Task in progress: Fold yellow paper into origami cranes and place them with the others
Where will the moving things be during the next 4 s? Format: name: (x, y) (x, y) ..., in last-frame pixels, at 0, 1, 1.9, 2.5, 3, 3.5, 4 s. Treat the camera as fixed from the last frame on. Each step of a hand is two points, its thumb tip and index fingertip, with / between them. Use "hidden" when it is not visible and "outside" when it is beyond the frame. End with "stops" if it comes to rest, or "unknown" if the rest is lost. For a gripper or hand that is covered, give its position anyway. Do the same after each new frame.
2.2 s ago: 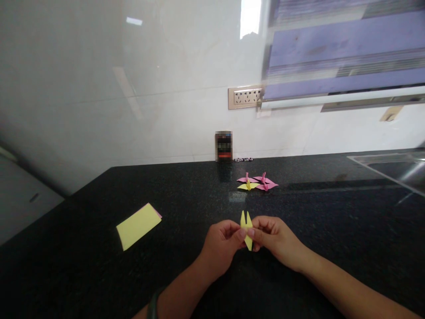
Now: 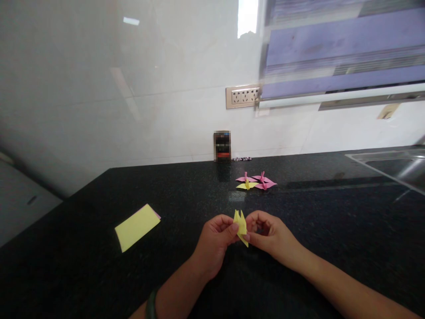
yellow origami crane: (241, 227) (241, 229) (243, 231) (246, 235) (244, 235) (242, 230) (241, 228)
left hand: (240, 224)/(239, 227) (240, 224)/(241, 228) (242, 225)/(243, 231) (246, 228)/(246, 235) (255, 248)/(247, 240) (250, 236)/(247, 235) (245, 228)/(246, 228)
right hand: (244, 237)/(246, 228) (248, 232)/(247, 229) (248, 233)/(248, 231) (254, 234)/(252, 235) (254, 234)/(253, 237) (253, 233)/(251, 238) (254, 235)/(246, 233)

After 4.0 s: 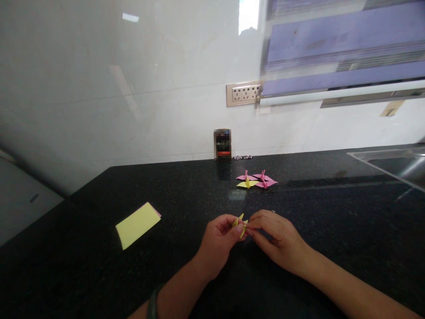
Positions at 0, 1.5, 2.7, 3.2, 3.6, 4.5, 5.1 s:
yellow origami crane: (240, 226) (239, 222) (242, 221) (244, 222) (241, 220) (253, 223) (249, 226)
left hand: (245, 227)/(245, 227) (243, 225)/(239, 224) (242, 223)/(239, 219) (245, 227)/(237, 217) (240, 223)/(242, 225) (243, 223)/(238, 226) (251, 236)/(246, 227)
right hand: (254, 233)/(245, 231) (249, 233)/(248, 238) (250, 224)/(251, 234) (252, 226)/(252, 236) (250, 225)/(254, 238) (251, 219)/(255, 230) (249, 222)/(256, 233)

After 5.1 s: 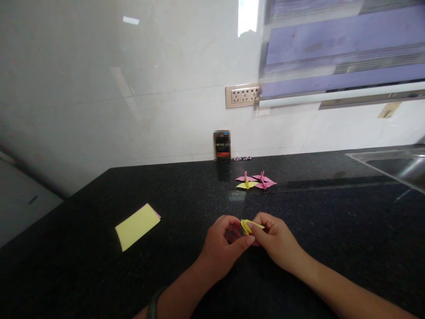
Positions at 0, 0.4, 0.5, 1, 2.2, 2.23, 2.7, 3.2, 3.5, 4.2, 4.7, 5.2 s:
left hand: (250, 237)/(245, 228) (241, 226)/(245, 230) (240, 224)/(246, 231) (242, 227)/(245, 235) (242, 230)/(242, 239) (242, 230)/(242, 240) (240, 229)/(242, 241) (236, 225)/(237, 239) (233, 221)/(235, 236) (233, 220)/(239, 235) (233, 220)/(240, 232) (231, 220)/(233, 233)
right hand: (248, 223)/(254, 234) (247, 223)/(250, 231) (247, 224)/(249, 231) (248, 226)/(248, 234) (248, 222)/(246, 234) (248, 223)/(247, 235) (247, 224)/(246, 234) (248, 221)/(246, 231) (248, 220)/(247, 231) (249, 222)/(252, 235) (250, 219)/(251, 231) (250, 218)/(251, 230)

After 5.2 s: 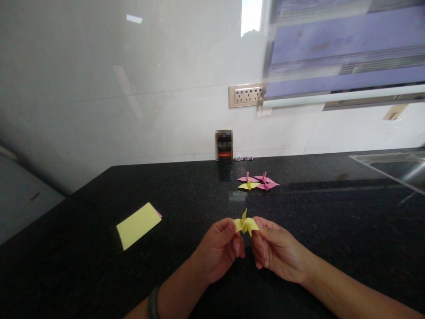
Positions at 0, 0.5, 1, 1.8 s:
left hand: (235, 223)/(238, 236) (233, 220)/(233, 237) (229, 216)/(228, 238) (231, 218)/(233, 234)
right hand: (254, 221)/(256, 234) (258, 218)/(262, 236) (261, 216)/(265, 236) (262, 213)/(268, 238)

